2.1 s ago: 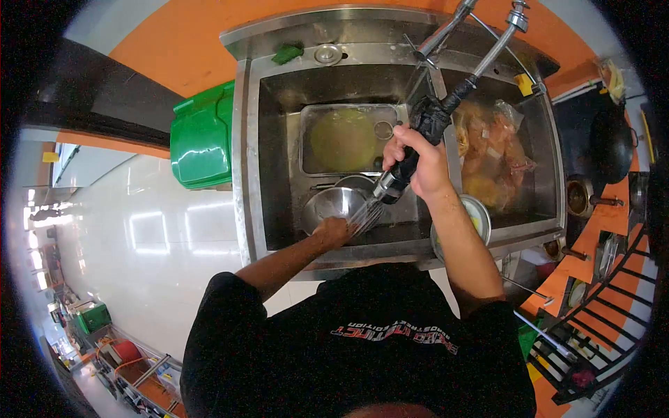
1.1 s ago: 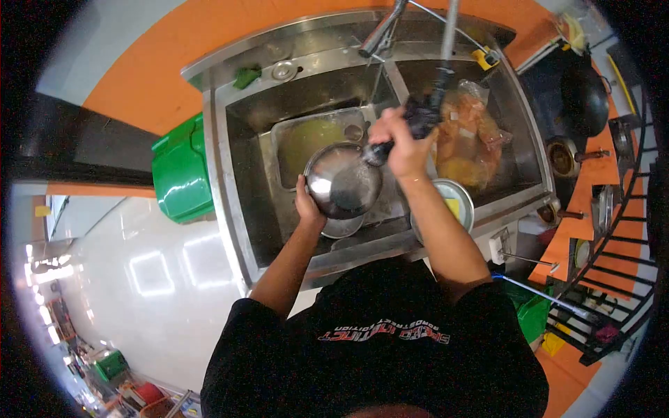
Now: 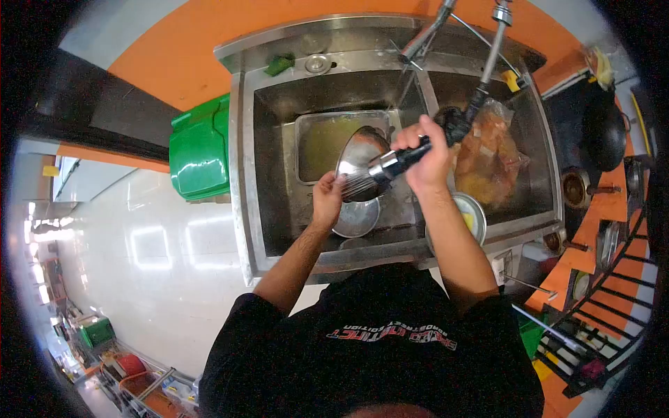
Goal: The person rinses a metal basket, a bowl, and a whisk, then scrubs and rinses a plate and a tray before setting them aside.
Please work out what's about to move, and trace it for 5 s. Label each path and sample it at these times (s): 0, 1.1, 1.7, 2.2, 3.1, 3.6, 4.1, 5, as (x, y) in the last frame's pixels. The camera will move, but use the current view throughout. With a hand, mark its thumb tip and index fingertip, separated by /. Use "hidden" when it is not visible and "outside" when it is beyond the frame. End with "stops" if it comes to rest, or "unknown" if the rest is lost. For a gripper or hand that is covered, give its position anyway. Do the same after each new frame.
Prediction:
black pre-rinse spray nozzle: (418, 147) hidden (440, 100) (440, 100) (440, 100) (440, 100) (413, 108) (399, 108)
steel mixing bowl: (363, 165) (600, 177) (646, 186) (638, 181) (636, 189) hidden hidden hidden
steel mixing bowl: (355, 216) (355, 216) (355, 216) (355, 216) (355, 216) (355, 216) (365, 206) (350, 160)
left hand: (341, 173)/(346, 172) (316, 158)/(324, 166) (629, 319)/(624, 318) (635, 312)/(628, 321) (573, 330)/(571, 324) (388, 216)/(376, 214) (361, 206)/(358, 206) (308, 156)/(329, 152)
right hand: (426, 115)/(421, 131) (612, 185)/(595, 188) (648, 193)/(649, 191) (646, 185)/(648, 185) (618, 216)/(619, 204) (432, 105)/(445, 87) (392, 96)/(397, 103) (379, 81)/(381, 98)

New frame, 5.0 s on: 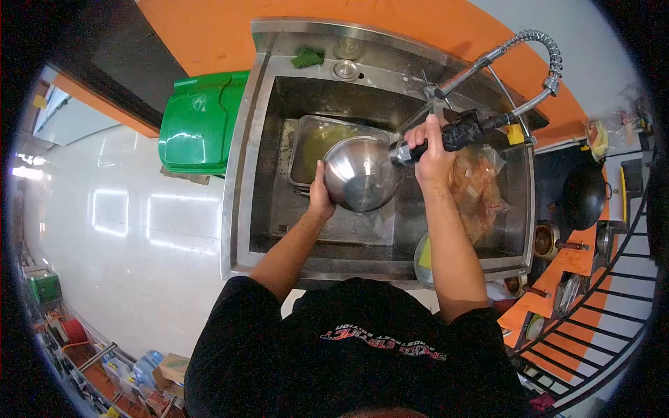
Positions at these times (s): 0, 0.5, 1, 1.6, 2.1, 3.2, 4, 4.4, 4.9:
black pre-rinse spray nozzle: (439, 141) (430, 145) (456, 140) (417, 152) (428, 149) (428, 158) (441, 162) (431, 163) (432, 154)
steel mixing bowl: (362, 173) (358, 163) (361, 163) (351, 164) (348, 163) (339, 148) (327, 159) (338, 156) (351, 160)
left hand: (319, 159)/(339, 161) (323, 157)/(346, 155) (318, 162)/(340, 158) (362, 177)/(367, 163) (344, 171)/(344, 169) (295, 154)/(319, 153) (289, 159)/(305, 155) (292, 146)/(312, 142) (306, 142)/(347, 132)
right hand: (431, 113)/(427, 127) (421, 115)/(423, 132) (447, 112)/(446, 129) (424, 119)/(421, 144) (429, 116)/(422, 139) (441, 126)/(434, 146) (455, 133)/(445, 150) (451, 135)/(438, 149) (448, 134)/(441, 135)

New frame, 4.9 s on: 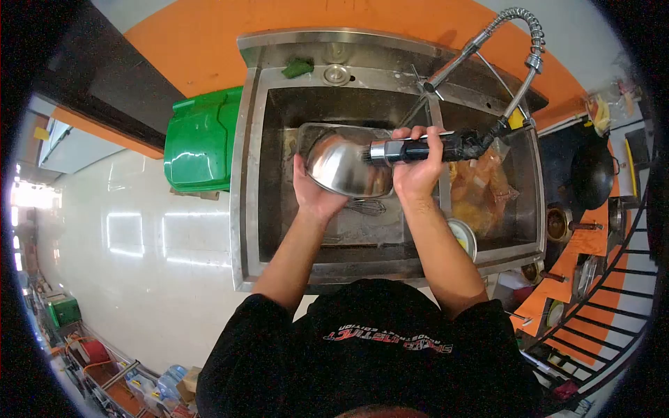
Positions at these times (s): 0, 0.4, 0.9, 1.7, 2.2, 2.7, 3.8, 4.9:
black pre-rinse spray nozzle: (423, 149) (428, 150) (437, 160) (430, 161) (432, 152) (435, 153) (439, 163) (414, 152)
steel mixing bowl: (345, 164) (366, 166) (359, 158) (362, 151) (373, 162) (371, 140) (325, 172) (322, 176)
left hand: (299, 152)/(337, 137) (368, 162)/(370, 153) (361, 156)/(356, 140) (339, 149)/(357, 144) (334, 155)/(362, 151) (334, 153)/(353, 144) (344, 165)/(354, 167) (359, 150)/(378, 148)
right hand: (435, 127)/(430, 129) (437, 126)/(428, 130) (432, 135)/(431, 143) (424, 134)/(424, 139) (419, 125)/(420, 135) (420, 127)/(422, 138) (443, 132)/(436, 139) (402, 119)/(402, 134)

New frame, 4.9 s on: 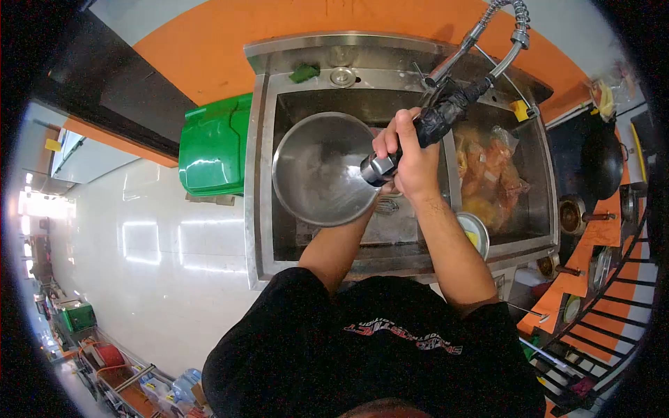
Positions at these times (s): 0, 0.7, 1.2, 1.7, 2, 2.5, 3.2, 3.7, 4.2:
black pre-rinse spray nozzle: (412, 140) (403, 147) (453, 120) stops
steel mixing bowl: (328, 169) (322, 155) (344, 167) (345, 174) (439, 182) hidden (641, 217) (583, 107) (583, 107)
left hand: (365, 146)/(383, 144) (372, 139)/(386, 135) (328, 174)/(342, 167) (319, 184)/(330, 169) (355, 176)/(356, 167) (338, 283)/(329, 280) (380, 312)/(373, 311) (388, 213)/(382, 211) (360, 199)/(360, 186)
right hand: (399, 111)/(401, 125) (392, 128)/(389, 145) (388, 162)/(421, 148) (417, 154)/(402, 162) (525, 172)/(510, 172) (645, 222)/(646, 221) (636, 202)/(641, 203) (590, 171)/(596, 156) (449, 141)/(465, 122)

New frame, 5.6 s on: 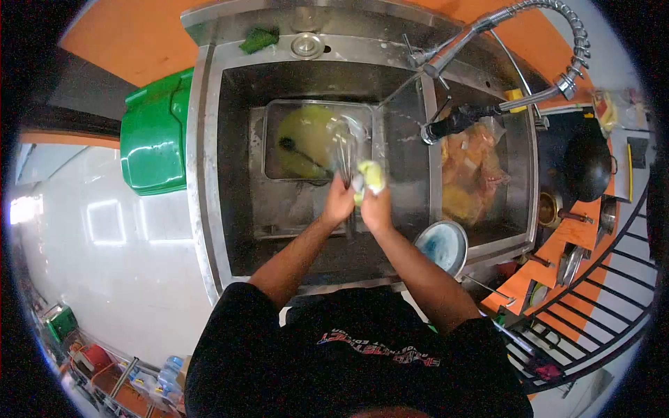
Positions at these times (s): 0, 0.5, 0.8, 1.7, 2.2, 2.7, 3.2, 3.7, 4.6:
metal whisk: (344, 172) (324, 172) (338, 176) (389, 122) (396, 109) (395, 92) (413, 83) (409, 106) hidden
yellow sponge with green scouring side: (369, 179) (457, 249) (430, 270) stops
left hand: (362, 176)/(359, 165) (332, 168)/(329, 165) (349, 173)/(345, 172) (408, 107)/(398, 100) (413, 41)/(407, 43) (383, 53)/(400, 64) (413, 47)/(423, 60) (419, 32)/(427, 50) (429, 75)/(429, 67)
right hand: (366, 180)/(376, 161) (455, 242)/(459, 230) (461, 235)/(472, 223) (410, 63)/(401, 68) (429, 79)/(404, 78) (417, 63)/(415, 67) (399, 94)/(403, 104) (417, 85)/(408, 95) (417, 76)/(410, 74)

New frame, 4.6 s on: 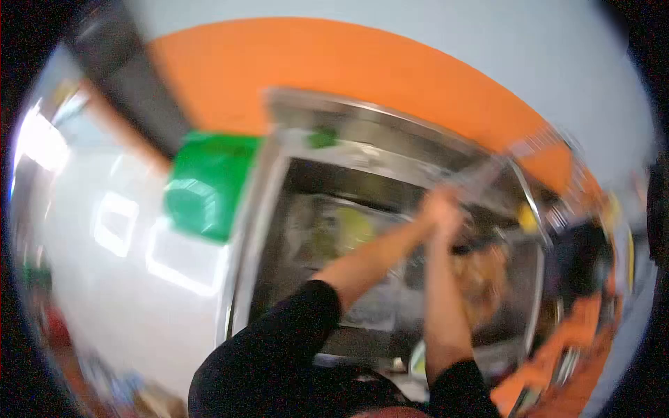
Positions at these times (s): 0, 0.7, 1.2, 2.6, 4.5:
metal whisk: hidden hidden (446, 216) (368, 238) (573, 370)
left hand: (454, 201)/(455, 193) (444, 200)/(437, 201) (446, 171)/(439, 168) (319, 236)/(335, 230) (266, 402)/(273, 386)
right hand: (444, 199)/(438, 196) (451, 188)/(441, 183) (423, 216)/(426, 211) (424, 220)/(410, 215) (570, 370)/(573, 373)

